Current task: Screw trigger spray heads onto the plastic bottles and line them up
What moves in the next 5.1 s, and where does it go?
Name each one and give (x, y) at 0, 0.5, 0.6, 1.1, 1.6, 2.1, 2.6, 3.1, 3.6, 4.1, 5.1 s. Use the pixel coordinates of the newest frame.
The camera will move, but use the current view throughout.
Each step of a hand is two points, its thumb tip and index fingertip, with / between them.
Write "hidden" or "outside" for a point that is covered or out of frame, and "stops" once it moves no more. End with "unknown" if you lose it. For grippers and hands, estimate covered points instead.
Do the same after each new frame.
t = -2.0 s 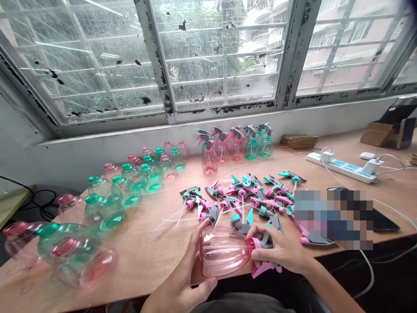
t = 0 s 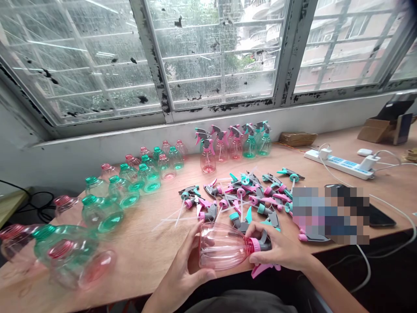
clear pink plastic bottle: (222, 248) (224, 248) (224, 252) (225, 251) (225, 252) (225, 250) (226, 250) (226, 251) (228, 255) (212, 255) (200, 250)
pink and grey trigger spray head: (263, 250) (263, 249) (264, 250) (264, 251) (265, 251) (265, 250) (265, 248) (265, 248) (268, 249) (257, 263) (246, 261)
left hand: (212, 270)/(201, 220) (215, 275)/(202, 223) (216, 277)/(202, 222) (213, 271)/(201, 221) (213, 274)/(206, 225) (212, 268)/(207, 224) (217, 276)/(207, 222) (216, 283)/(204, 222) (220, 287)/(212, 226) (195, 284)/(196, 220) (187, 243)/(192, 220)
right hand: (249, 260)/(249, 244) (249, 251)/(250, 242) (249, 253)/(249, 243) (250, 252)/(251, 245) (249, 247)/(251, 244) (250, 240)/(253, 244) (250, 237)/(252, 242) (249, 241)/(248, 241) (251, 240)/(248, 241) (239, 277)/(238, 249) (230, 271)/(227, 244)

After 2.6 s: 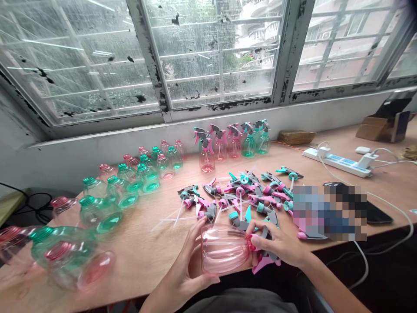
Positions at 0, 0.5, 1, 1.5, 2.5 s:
clear pink plastic bottle: (225, 250) (225, 250) (227, 254) (212, 255) (200, 250)
pink and grey trigger spray head: (264, 247) (264, 247) (267, 248) (256, 262) (245, 261)
left hand: (216, 276)/(206, 222) (216, 282)/(203, 222) (219, 286)/(211, 225) (194, 284)/(195, 220) (186, 244)/(191, 220)
right hand: (249, 237)/(251, 241) (248, 240)/(247, 240) (250, 239)/(247, 240) (238, 277)/(237, 248) (229, 270)/(226, 244)

